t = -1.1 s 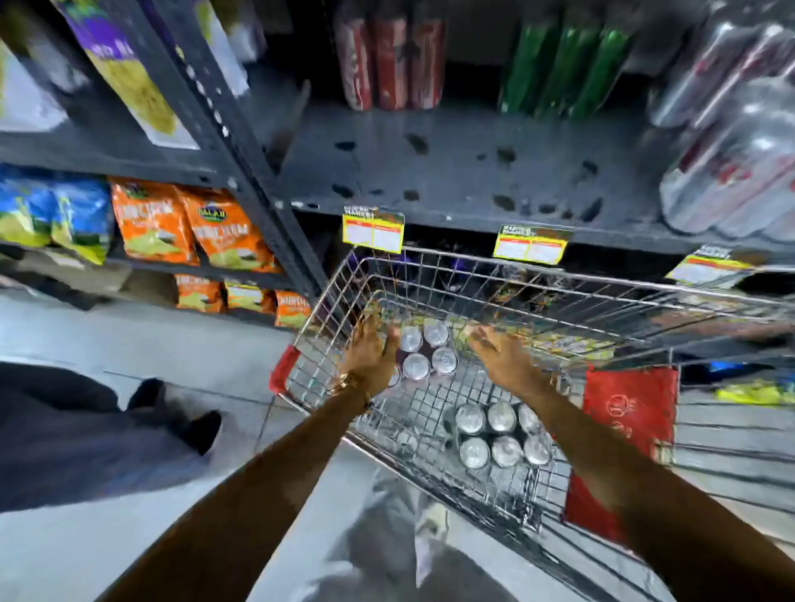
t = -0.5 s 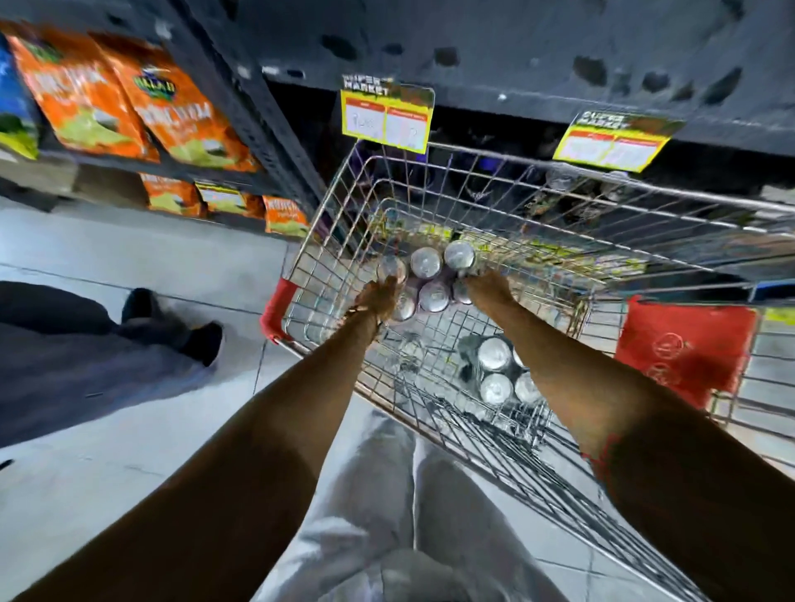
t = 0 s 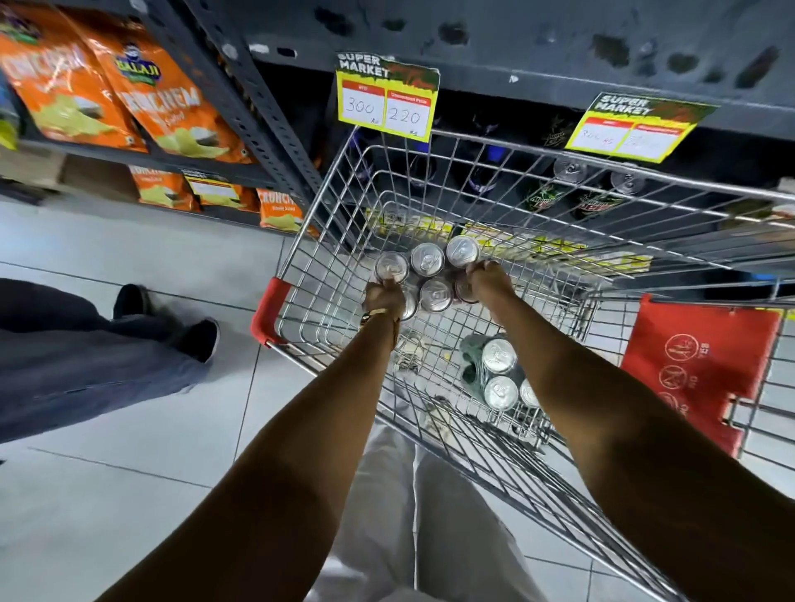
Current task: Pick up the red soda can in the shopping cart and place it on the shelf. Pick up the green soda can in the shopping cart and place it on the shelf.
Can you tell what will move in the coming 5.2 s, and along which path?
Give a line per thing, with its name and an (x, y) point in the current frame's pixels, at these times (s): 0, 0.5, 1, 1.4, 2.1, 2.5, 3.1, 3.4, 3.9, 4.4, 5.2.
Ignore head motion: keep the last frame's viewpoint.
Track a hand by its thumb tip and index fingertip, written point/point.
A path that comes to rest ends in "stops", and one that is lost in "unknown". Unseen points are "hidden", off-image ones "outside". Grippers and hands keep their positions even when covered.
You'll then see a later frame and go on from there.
six-pack of red Coca-Cola cans: (430, 278) (442, 272) (460, 87) outside outside outside stops
six-pack of green soda cans: (503, 375) (503, 375) (503, 375) (503, 375) (503, 375) (503, 375) (535, 375) (561, 367) outside outside outside
left hand: (390, 271)/(390, 292) (384, 248)/(402, 274) outside/(341, 13) outside outside (473, 282)/(449, 285) (510, 354)/(505, 362) (511, 336)/(509, 357) (674, 105)/(646, 161) outside outside
right hand: (469, 262)/(469, 270) (504, 271)/(486, 282) outside/(588, 86) outside outside (577, 254)/(563, 264) (567, 362)/(565, 361) (637, 372)/(620, 379) outside outside outside

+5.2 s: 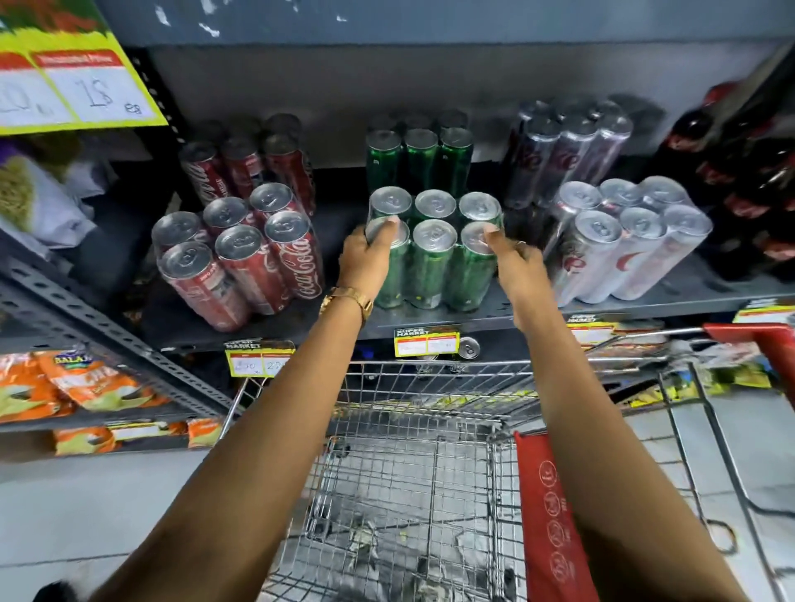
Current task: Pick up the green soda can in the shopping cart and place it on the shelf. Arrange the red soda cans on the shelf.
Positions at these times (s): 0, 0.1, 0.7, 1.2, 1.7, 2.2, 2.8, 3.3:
six-pack of red Coca-Cola cans: (241, 254) (241, 254) (241, 254) (241, 254) (241, 254) (265, 249) (258, 260) (262, 260)
left hand: (402, 214)/(395, 235) (396, 213)/(394, 236) (399, 229)/(400, 242) (400, 231)/(398, 247) (297, 261)/(308, 262) (186, 251)/(183, 249) (162, 252)/(184, 261) (157, 248)/(187, 257)
right hand: (486, 225)/(480, 250) (485, 225)/(478, 255) (502, 232)/(495, 262) (506, 229)/(496, 257) (400, 231)/(419, 204) (278, 220)/(298, 237) (270, 238)/(288, 270) (269, 243)/(292, 277)

